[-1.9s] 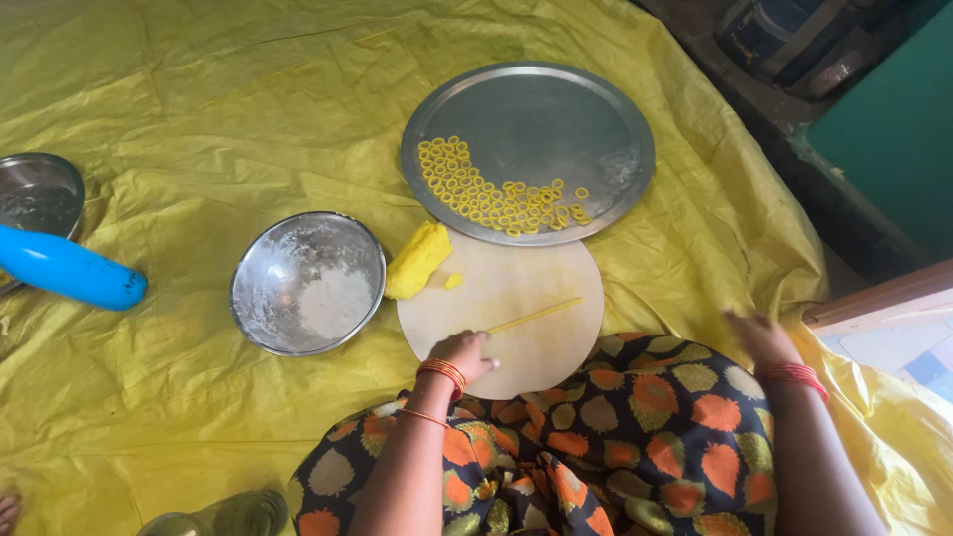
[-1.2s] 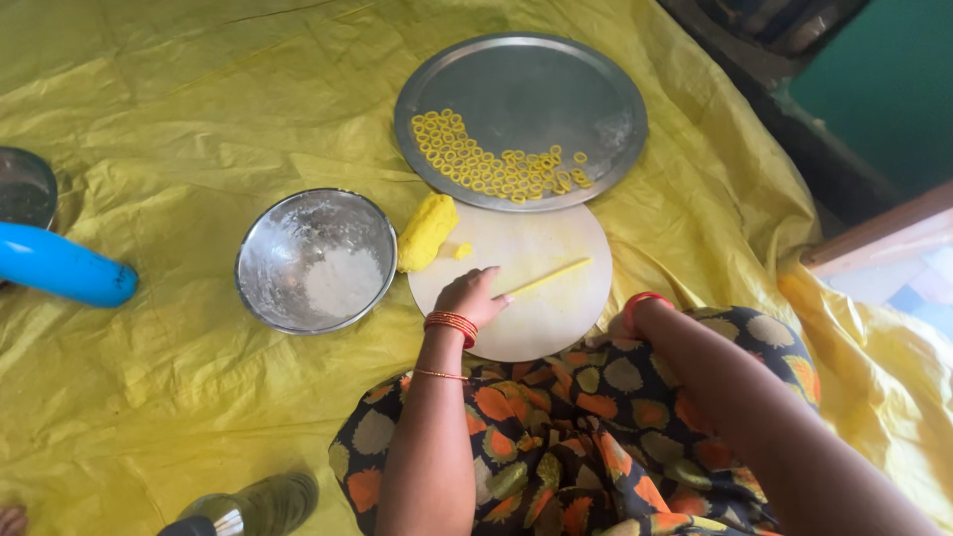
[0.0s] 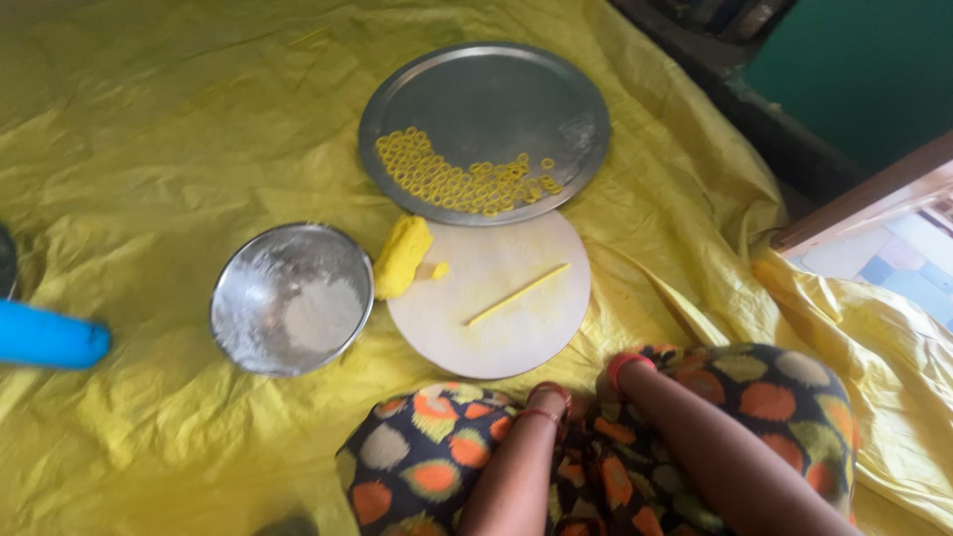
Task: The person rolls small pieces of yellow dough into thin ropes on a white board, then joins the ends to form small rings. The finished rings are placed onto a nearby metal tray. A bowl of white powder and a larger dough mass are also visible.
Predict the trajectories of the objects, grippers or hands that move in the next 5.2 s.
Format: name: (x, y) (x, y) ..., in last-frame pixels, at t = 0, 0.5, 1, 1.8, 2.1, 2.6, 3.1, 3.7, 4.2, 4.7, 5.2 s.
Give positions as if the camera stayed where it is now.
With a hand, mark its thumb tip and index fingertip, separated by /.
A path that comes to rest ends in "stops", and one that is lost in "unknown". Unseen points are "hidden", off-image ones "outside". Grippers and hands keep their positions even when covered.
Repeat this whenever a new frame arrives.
round white rolling board: (488, 290) (488, 290) (488, 290) (488, 290) (499, 280) (491, 289) (491, 290) (522, 301) (526, 299) (514, 295) (514, 295)
thin yellow dough rope: (517, 295) (517, 295) (517, 295) (517, 295) (517, 295) (517, 295) (517, 295) (547, 309) (552, 308) (539, 302) (532, 304)
left hand: (574, 398)/(561, 397) (568, 403)/(556, 399) (572, 396)/(557, 391) (580, 403)/(567, 405) (458, 330)/(456, 343) (420, 305)/(403, 321) (420, 311)/(408, 328) (440, 313)/(429, 329) (447, 313)/(435, 315) (453, 295)/(433, 290) (469, 303)/(450, 294)
right hand: (590, 396)/(597, 388) (593, 391)/(598, 382) (605, 396)/(611, 384) (581, 364)/(587, 354) (582, 275)/(597, 263) (576, 266)/(571, 274) (576, 273)/(584, 287) (614, 302)/(618, 310) (616, 291)/(624, 294) (521, 366)/(519, 314) (517, 371)/(513, 321)

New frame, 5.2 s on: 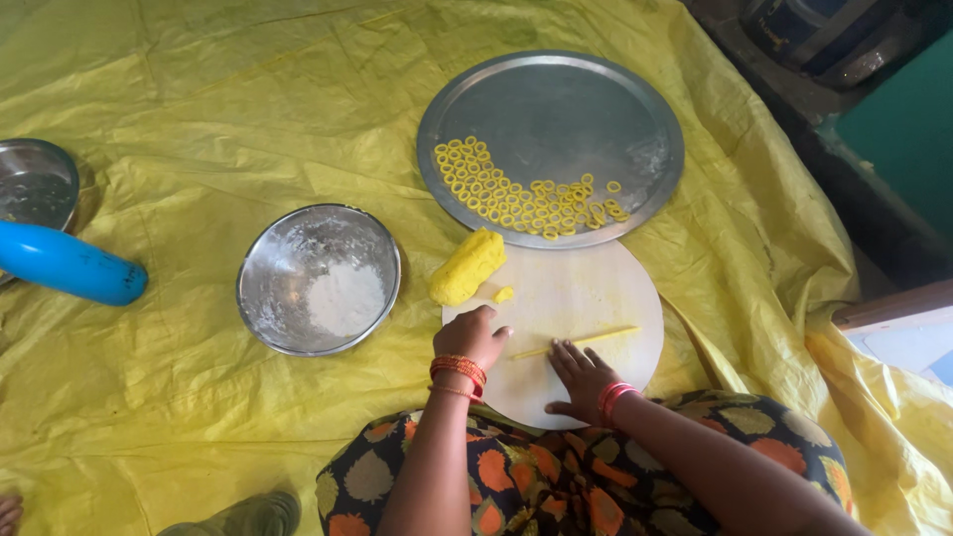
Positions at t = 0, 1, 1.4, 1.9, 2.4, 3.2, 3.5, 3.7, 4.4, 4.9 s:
left hand: (511, 330)/(493, 315) (543, 351)/(548, 353) (551, 350)/(549, 349) (540, 304)/(546, 301) (537, 296)/(540, 290) (558, 313)/(560, 312) stops
right hand: (546, 407)/(552, 351) (565, 360)/(562, 348) (563, 351)/(564, 341) (577, 324)/(563, 311) (584, 304)/(575, 295) (575, 309)/(568, 301) (569, 317)/(567, 306) stops

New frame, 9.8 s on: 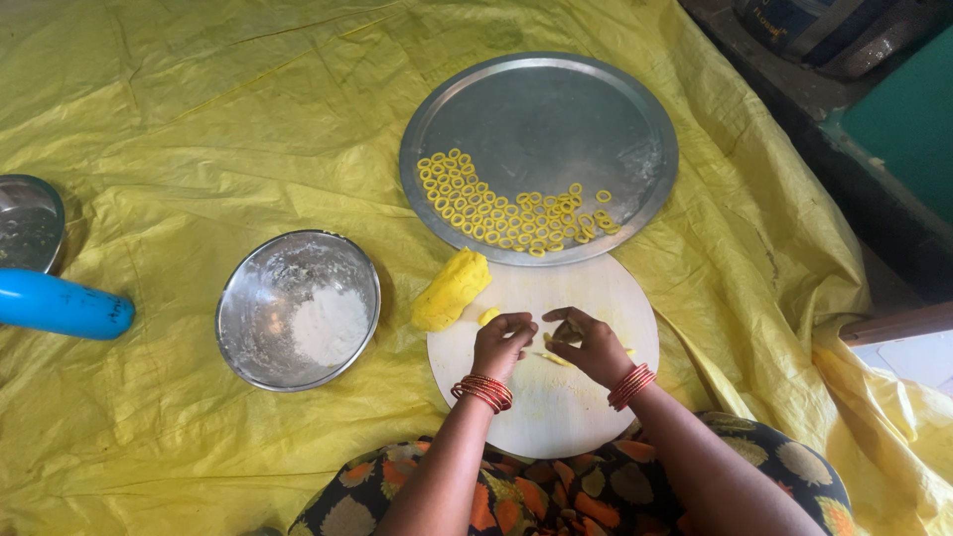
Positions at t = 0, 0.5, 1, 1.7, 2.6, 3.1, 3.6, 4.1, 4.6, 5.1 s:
thin yellow dough rope: (575, 363) (575, 363) (575, 363) (563, 362) (560, 362) (558, 361) (558, 354) (547, 367) (547, 363) (557, 383)
small yellow dough ring piece: (549, 338) (580, 267) (610, 196) stops
left hand: (533, 328)/(529, 321) (528, 324)/(525, 319) (520, 316)/(517, 309) (504, 312)/(502, 305) (498, 308)/(498, 301) (499, 306)/(498, 299) (500, 308)/(498, 300) (501, 306)/(499, 298) (499, 307)/(498, 300) (503, 352)/(501, 342)
right hand: (550, 346)/(547, 320) (601, 290)/(602, 264) (585, 340)/(581, 334) (548, 355)/(537, 341) (515, 412)/(524, 355) (564, 379)/(553, 333) (526, 386)/(537, 337) (515, 432)/(521, 373) (504, 397)/(514, 342) (571, 398)/(569, 363)

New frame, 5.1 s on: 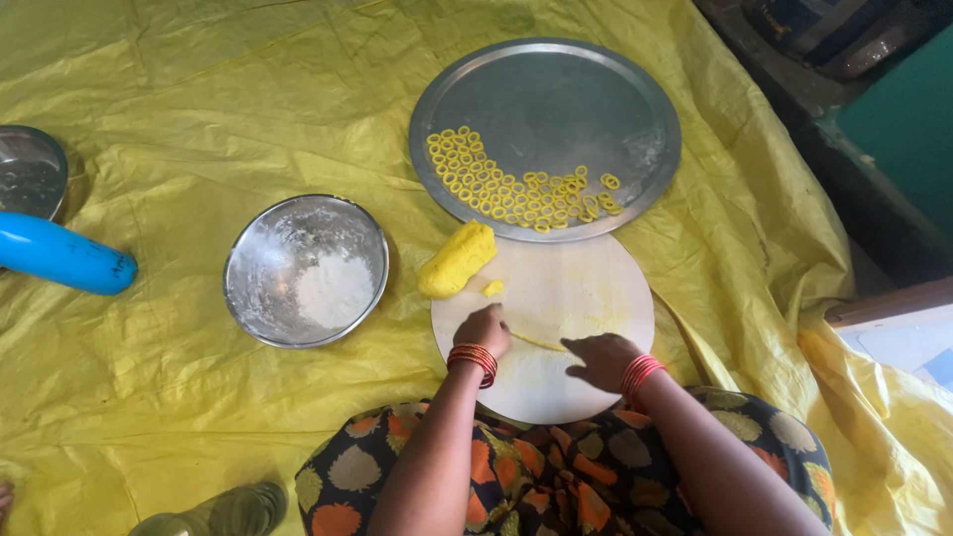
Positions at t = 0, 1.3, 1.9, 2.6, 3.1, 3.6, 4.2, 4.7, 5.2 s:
thin yellow dough rope: (557, 347) (558, 349) (556, 348) (557, 330) (559, 318) (566, 328) (555, 337) (560, 332) (560, 326)
left hand: (502, 325)/(500, 316) (507, 344)/(509, 317) (513, 334)/(517, 338) (517, 339)/(516, 337) (522, 330)/(515, 320) (591, 416)/(581, 360) (691, 528)/(711, 481) (557, 357)/(538, 296) (505, 339)/(487, 308)
right hand: (566, 370)/(564, 338) (590, 352)/(589, 331) (600, 340)/(596, 339) (567, 355)/(569, 315) (526, 368)/(539, 316) (563, 372)/(557, 328) (563, 358)/(560, 324) (558, 391)/(550, 346) (517, 384)/(527, 326)

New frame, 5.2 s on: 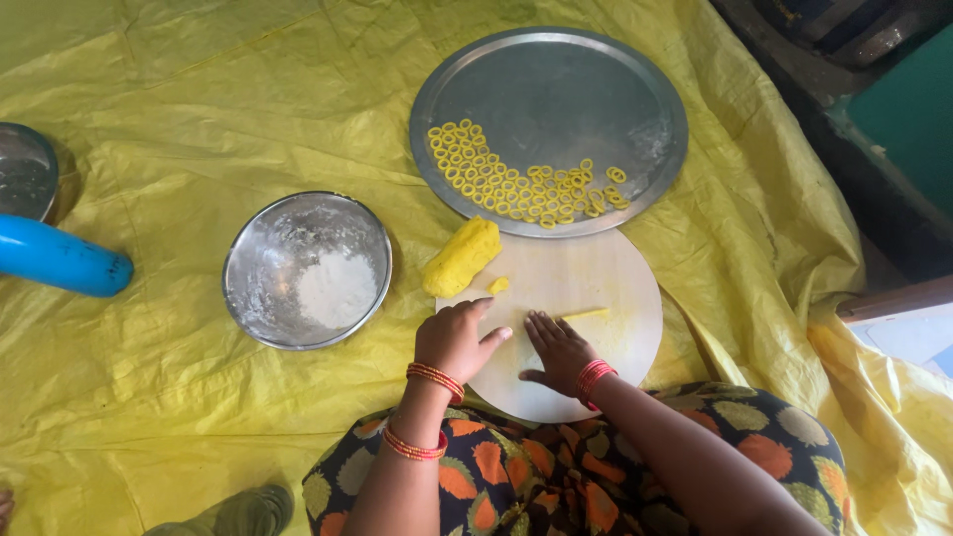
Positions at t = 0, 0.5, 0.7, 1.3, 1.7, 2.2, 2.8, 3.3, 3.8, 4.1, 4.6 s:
thin yellow dough rope: (563, 317) (564, 336) (563, 335) (557, 335) (556, 330) (553, 333) (552, 343) (551, 328) (552, 342) stops
left hand: (508, 331)/(489, 300) (500, 327)/(483, 302) (502, 329)/(484, 303) (503, 334)/(485, 307) (504, 338)/(486, 310) (505, 339)/(487, 313) (504, 338)/(487, 312) (505, 340)/(487, 314) (503, 342)/(487, 315) (499, 334)/(499, 339) (528, 341)/(529, 345)
right hand: (519, 377)/(529, 317) (539, 414)/(548, 353) (538, 400)/(551, 340) (533, 401)/(543, 341) (526, 396)/(537, 337) (541, 396)/(552, 336) (548, 416)/(553, 356) (534, 382)/(543, 325) (542, 393)/(546, 344) (571, 338)/(569, 320) (566, 344)/(569, 328)

